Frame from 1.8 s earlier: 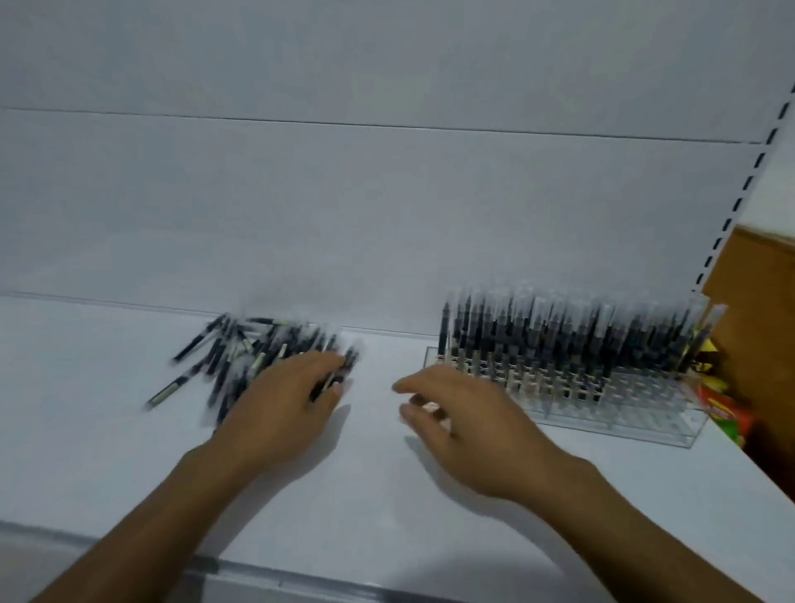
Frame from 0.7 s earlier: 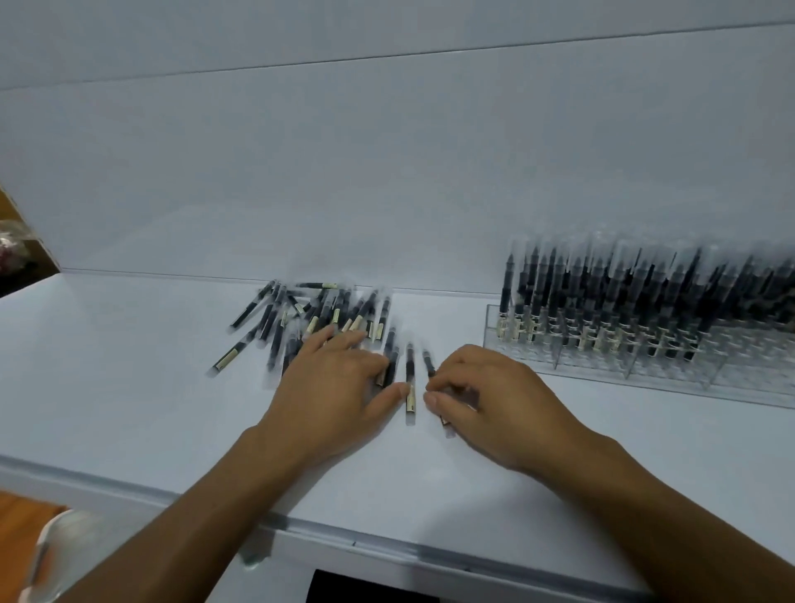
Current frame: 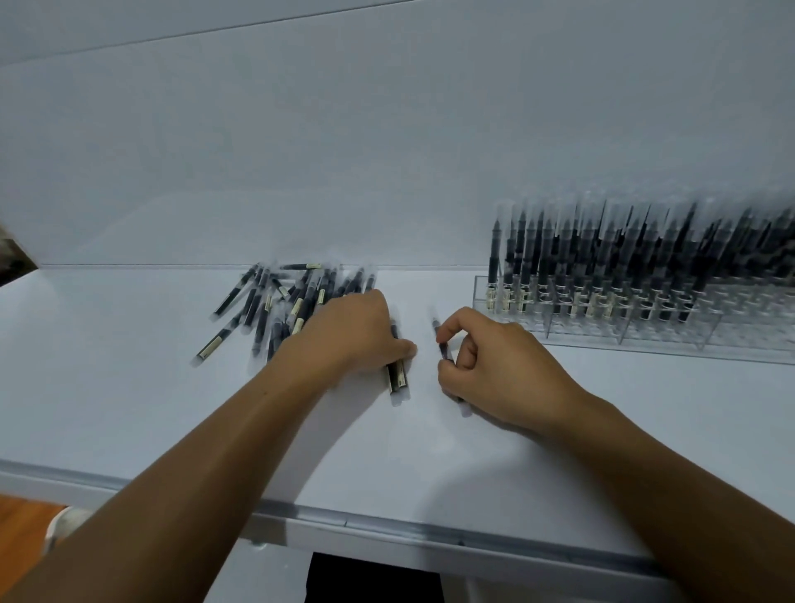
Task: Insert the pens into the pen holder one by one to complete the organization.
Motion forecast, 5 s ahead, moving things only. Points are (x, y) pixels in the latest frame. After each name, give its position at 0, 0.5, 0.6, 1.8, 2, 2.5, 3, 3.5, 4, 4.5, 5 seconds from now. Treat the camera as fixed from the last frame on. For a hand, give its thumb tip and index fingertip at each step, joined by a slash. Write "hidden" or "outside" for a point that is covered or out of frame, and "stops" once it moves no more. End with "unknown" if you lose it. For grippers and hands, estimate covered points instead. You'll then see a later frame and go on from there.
black pen with clear cap: (447, 361) (445, 349) (445, 348) (793, 233) outside (736, 260) hidden hidden hidden hidden hidden
black pen with clear cap: (399, 357) (394, 360) (393, 357) (669, 295) (683, 287) (701, 298) (692, 298) outside (757, 258) hidden hidden
black pen with clear cap: (391, 364) (382, 356) (381, 353) (648, 308) (660, 300) (676, 309) (672, 309) (676, 312) (679, 311) (702, 291) outside
left hand: (413, 343)/(381, 320) (402, 352)/(382, 329) (402, 354)/(384, 326) (666, 301)/(675, 283) (678, 298)/(686, 278) (703, 316)/(708, 296) (702, 305)/(701, 286) (702, 319)/(710, 299) (718, 313)/(709, 294) (717, 317)/(716, 297) (658, 323)/(641, 289)
right hand: (445, 362)/(437, 348) (440, 354)/(436, 331) (440, 354)/(436, 334) (769, 241)/(787, 234) (779, 222)/(783, 224) (717, 272)/(728, 272) (696, 290)/(672, 293) outside (757, 255)/(760, 258) (720, 277)/(690, 285) outside

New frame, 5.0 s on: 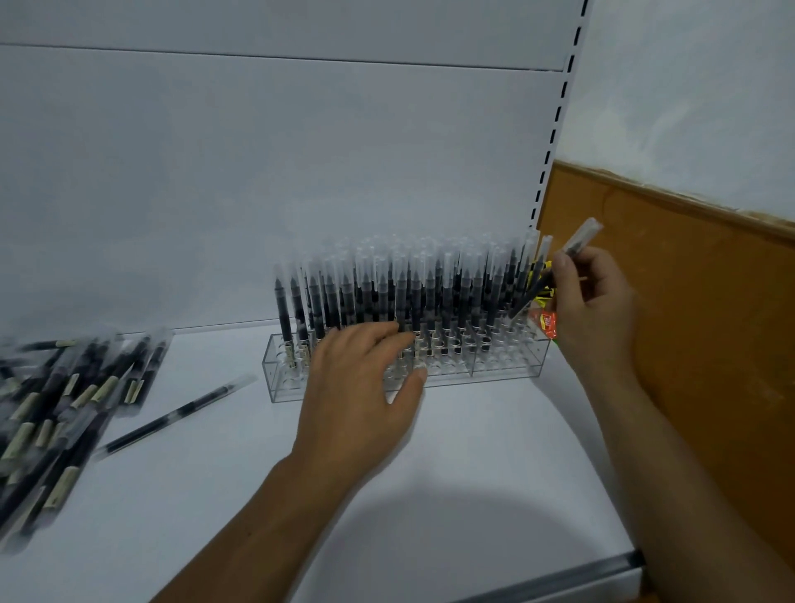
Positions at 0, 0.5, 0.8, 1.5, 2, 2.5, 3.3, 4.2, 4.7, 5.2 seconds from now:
black pen with clear cap: (553, 271) (510, 302) (508, 302) hidden hidden hidden hidden hidden hidden hidden
black pen with clear cap: (174, 415) (174, 415) (174, 415) (169, 418) (178, 460) (179, 442) (177, 413) (557, 249) (534, 283) (526, 299)
black pen with clear cap: hidden hidden hidden hidden hidden (77, 439) (84, 393) (438, 307) stops
black pen with clear cap: hidden hidden hidden hidden hidden hidden (53, 394) (406, 338) stops
left hand: (423, 365)/(413, 333) (427, 375)/(421, 335) (421, 378)/(419, 330) (98, 444)/(97, 416) (64, 448)/(65, 419) (122, 437)/(74, 436) (82, 398)/(93, 394) (426, 342)/(434, 318) (423, 349)/(433, 322) (418, 346)/(430, 322)
right hand: (559, 253)/(552, 260) (509, 285)/(510, 292) (507, 291)/(513, 291) (142, 426)/(170, 397) (152, 447)/(165, 437) (153, 430)/(167, 413) (147, 397)/(164, 367) (548, 243)/(552, 238) (525, 275)/(533, 272) (513, 301)/(525, 300)

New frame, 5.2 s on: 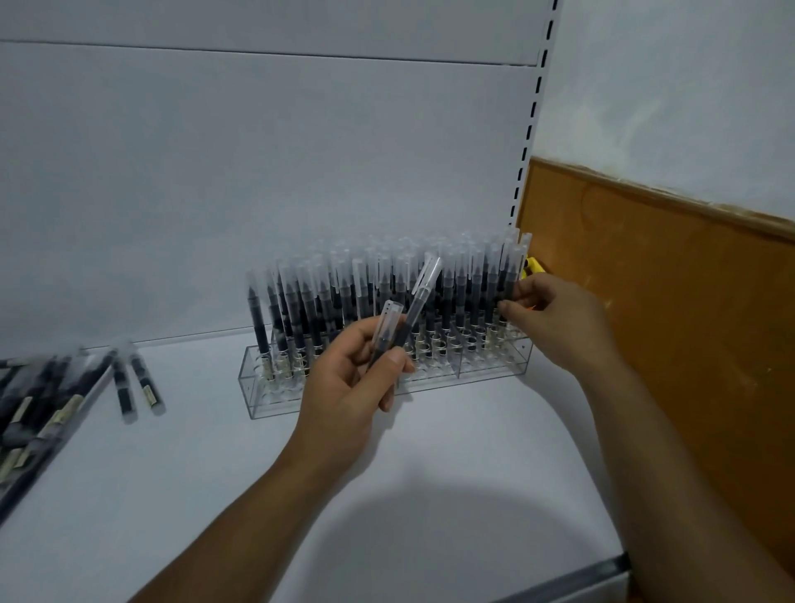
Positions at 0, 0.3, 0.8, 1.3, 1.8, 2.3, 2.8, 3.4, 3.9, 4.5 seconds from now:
black pen with clear cap: (411, 315) (406, 314) (373, 280) (248, 298) (251, 345) (244, 347) stops
black pen with clear cap: (380, 347) (374, 347) (343, 320) (146, 344) (178, 344) (228, 335) (283, 303) (277, 327) (274, 342) hidden
left hand: (397, 352)/(408, 327) (393, 349)/(403, 324) (364, 322)/(379, 317) (172, 318)/(198, 308) (202, 329)/(223, 332) (238, 352)/(225, 323) (269, 376)/(252, 347) (268, 372)/(251, 347) (271, 375)/(254, 347) (71, 444)/(64, 388)
right hand: (494, 301)/(506, 299) (477, 286)/(477, 304) (374, 268)/(377, 278) (252, 275)/(257, 281) (248, 327)/(263, 328) (268, 275)/(260, 284) (295, 249)/(288, 251) (269, 280)/(274, 292) (253, 302)/(277, 319) (84, 466)/(75, 430)

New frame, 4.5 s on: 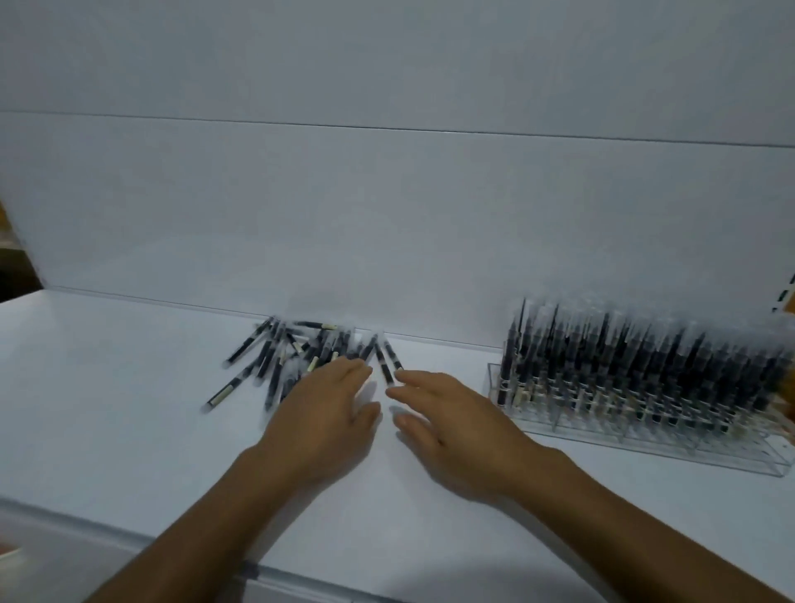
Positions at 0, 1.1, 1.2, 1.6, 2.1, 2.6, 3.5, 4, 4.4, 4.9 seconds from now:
black pen with clear cap: hidden (422, 409) (440, 433) (449, 440) (452, 424) (488, 343) (545, 359) stops
black pen with clear cap: (393, 356) (393, 356) (393, 356) (400, 378) (409, 365) (452, 323) (526, 326) (535, 337) (561, 333) (577, 340)
black pen with clear cap: (383, 363) hidden hidden (394, 389) (400, 364) (439, 343) (503, 349) (511, 355) (521, 361) (520, 357)
left hand: (379, 393)/(373, 353) (398, 392)/(398, 385) (410, 391)/(406, 382) (413, 371)/(378, 346) (398, 365)/(390, 373) (450, 334)/(455, 321) (521, 354)/(518, 329) (526, 361)/(526, 336) (532, 367)/(533, 342) (530, 366)/(528, 341)
right hand: (396, 411)/(384, 384) (404, 417)/(412, 424) (413, 426)/(431, 436) (434, 429)/(435, 424) (439, 418)/(443, 408) (476, 350)/(473, 327) (533, 362)/(546, 362) (544, 364)/(561, 379) (558, 337)/(553, 348) (568, 339)/(572, 345)

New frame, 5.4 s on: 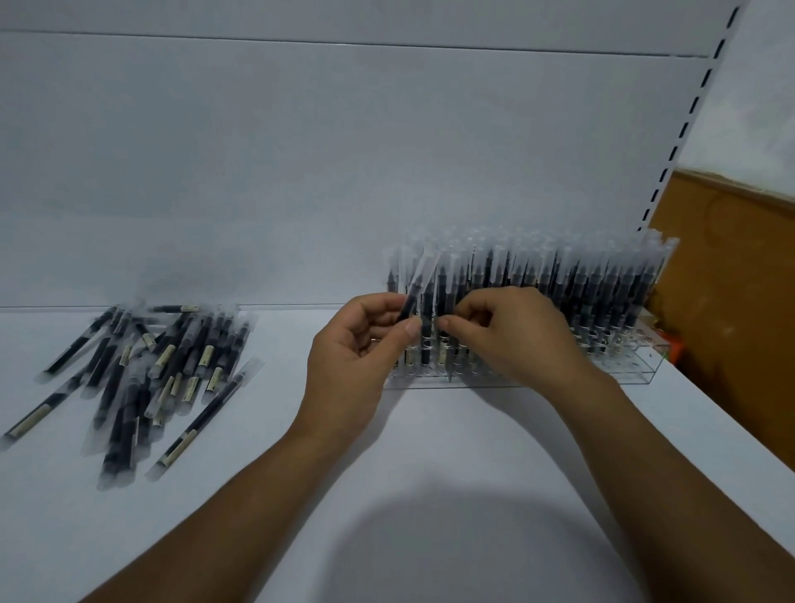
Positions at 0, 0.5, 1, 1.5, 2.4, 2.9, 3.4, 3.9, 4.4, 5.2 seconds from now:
black pen with clear cap: (407, 308) (413, 310) (492, 264) (470, 305) hidden hidden hidden hidden hidden hidden
black pen with clear cap: (204, 419) (204, 419) (204, 419) (204, 419) (204, 419) (290, 430) (302, 398) (304, 392) (305, 392) (368, 311)
black pen with clear cap: hidden hidden hidden hidden hidden hidden (268, 357) (268, 357) (275, 354) (312, 293)
black pen with clear cap: hidden hidden hidden hidden hidden hidden hidden (248, 369) (262, 363) (306, 319)
left hand: (417, 322)/(409, 299) (422, 325)/(421, 299) (415, 332)/(381, 301) (410, 335)/(385, 312) (175, 376)/(185, 348) (228, 403)/(242, 379) (256, 385)/(268, 342) (277, 349)/(254, 355) (284, 353)/(251, 344) (313, 306)/(317, 295)
right hand: (435, 317)/(451, 329) (419, 304)/(421, 310) (506, 234)/(509, 238) (461, 291)/(479, 297) (226, 440)/(216, 396) (228, 405)/(272, 412) (286, 378)/(286, 376) (291, 375)/(290, 369) (293, 372)/(293, 365) (354, 312)/(360, 278)

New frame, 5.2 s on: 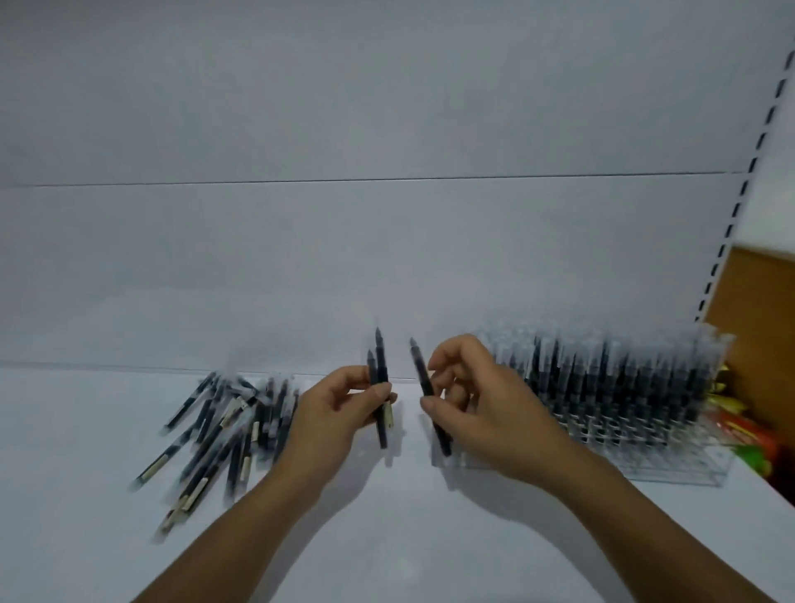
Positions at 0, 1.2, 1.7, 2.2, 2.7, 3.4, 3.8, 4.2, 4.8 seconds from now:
black pen with clear cap: (430, 395) (534, 395) hidden hidden hidden hidden hidden hidden hidden
black pen with clear cap: (384, 377) (522, 420) (526, 422) (579, 358) (552, 399) stops
black pen with clear cap: (376, 398) (511, 429) (513, 431) (510, 431) (512, 432) (521, 434) (613, 359) (570, 397) hidden
left hand: (383, 386)/(387, 377) (526, 431)/(513, 412) (531, 436)/(523, 414) (523, 430)/(522, 413) (527, 432)/(522, 412) (542, 437)/(540, 415) (529, 464)/(526, 427) (526, 463)/(526, 425) (509, 447)/(514, 419)
right hand: (419, 397)/(425, 370) (526, 400)/(541, 400) (520, 405)/(521, 406) (576, 346)/(580, 349) (542, 384)/(558, 387) (517, 413)/(521, 418) (625, 326)/(624, 344) (557, 372)/(573, 384) (568, 384)/(594, 405)

